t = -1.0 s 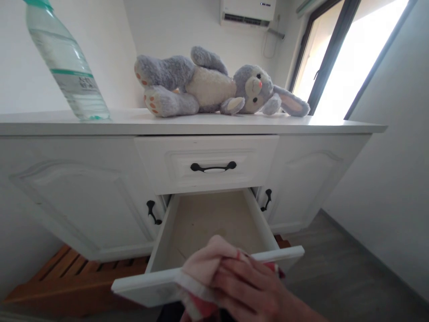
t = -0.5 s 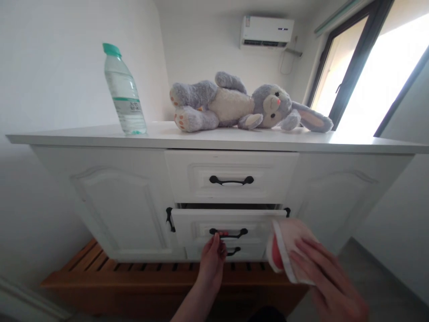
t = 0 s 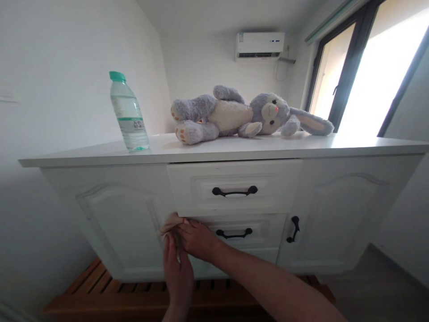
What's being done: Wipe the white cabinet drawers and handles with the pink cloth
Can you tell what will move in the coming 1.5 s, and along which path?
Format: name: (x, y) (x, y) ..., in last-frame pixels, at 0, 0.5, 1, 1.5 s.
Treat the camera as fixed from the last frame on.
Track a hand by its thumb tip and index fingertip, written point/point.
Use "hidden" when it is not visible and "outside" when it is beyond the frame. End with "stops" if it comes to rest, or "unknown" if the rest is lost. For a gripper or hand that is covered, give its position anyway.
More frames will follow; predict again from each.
pink cloth: (172, 227) (285, 223) (239, 249) (191, 219)
right hand: (181, 240)/(173, 232) (291, 240)/(281, 232) (241, 266)/(236, 256) (192, 242)/(188, 229)

